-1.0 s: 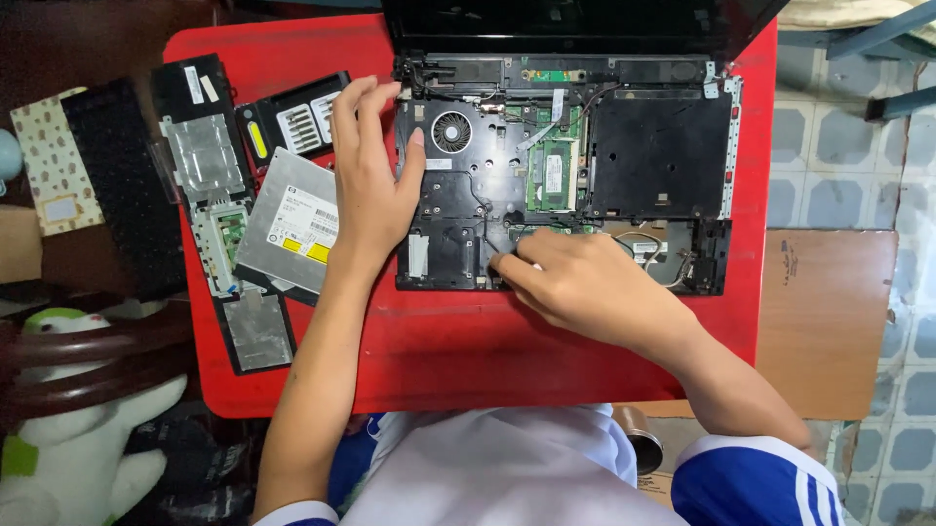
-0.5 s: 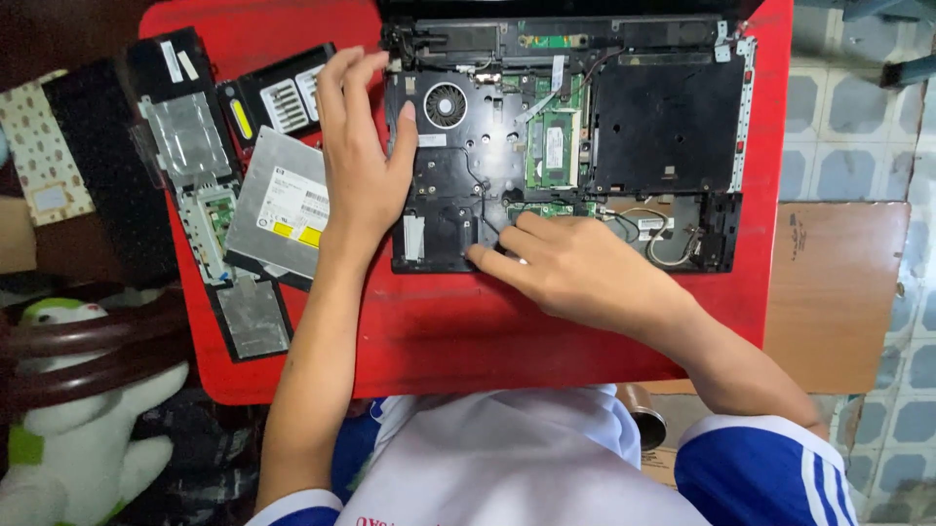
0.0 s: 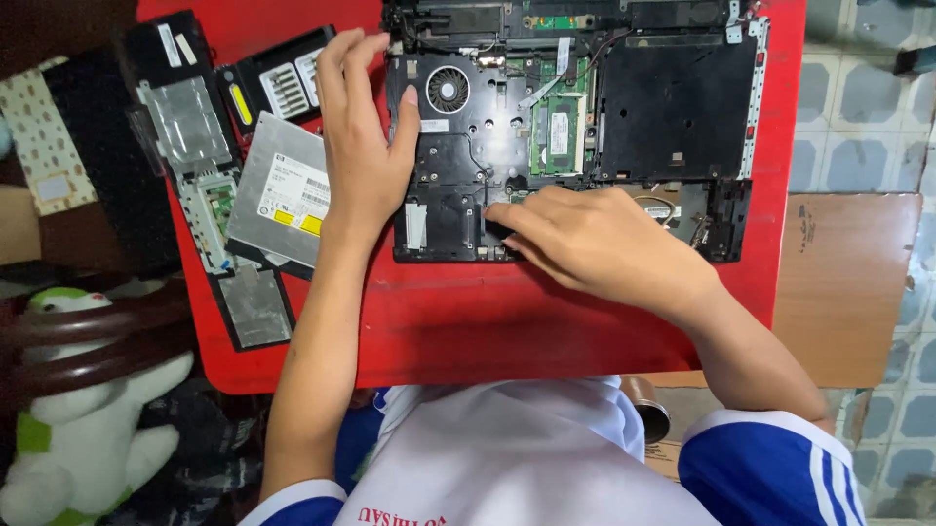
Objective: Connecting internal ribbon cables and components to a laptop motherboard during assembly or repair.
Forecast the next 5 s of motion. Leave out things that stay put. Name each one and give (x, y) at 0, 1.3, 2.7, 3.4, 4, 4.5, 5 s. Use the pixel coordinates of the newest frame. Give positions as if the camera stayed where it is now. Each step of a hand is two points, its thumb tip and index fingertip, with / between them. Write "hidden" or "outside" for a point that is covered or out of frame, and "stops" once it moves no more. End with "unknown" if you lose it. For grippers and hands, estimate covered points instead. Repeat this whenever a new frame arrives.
left hand: (405, 88)/(387, 41) (410, 91)/(390, 45) (399, 81)/(380, 34) (328, 67)/(301, 29) (282, 56)/(201, 30) stops
right hand: (515, 239)/(497, 214) (508, 243)/(496, 240) (518, 193)/(508, 175) stops

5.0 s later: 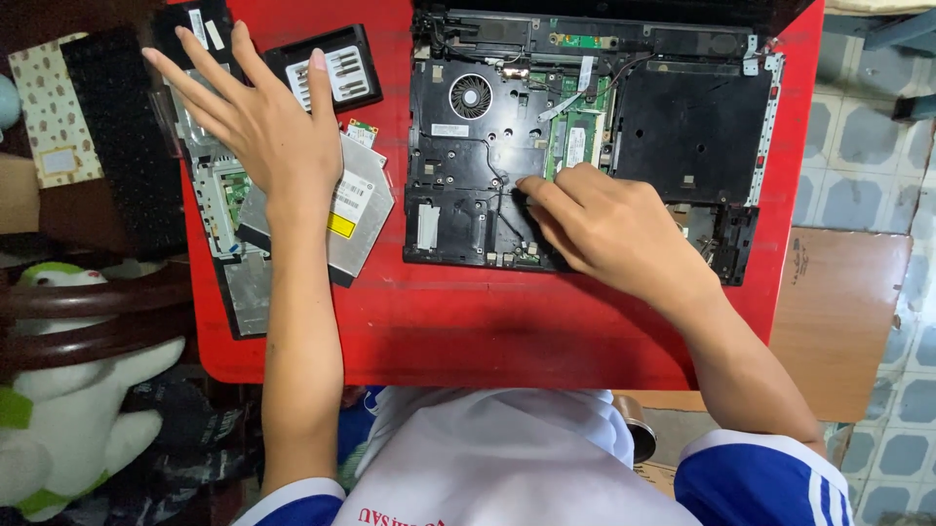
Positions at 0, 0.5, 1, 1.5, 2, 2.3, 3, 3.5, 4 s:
left hand: (311, 50)/(236, 22) (310, 53)/(237, 26) (273, 49)/(207, 24) (280, 51)/(210, 29) (313, 41)/outside (441, 100)/(430, 36) (419, 84)/(428, 31) (412, 89)/(428, 40) (401, 93)/(424, 33)

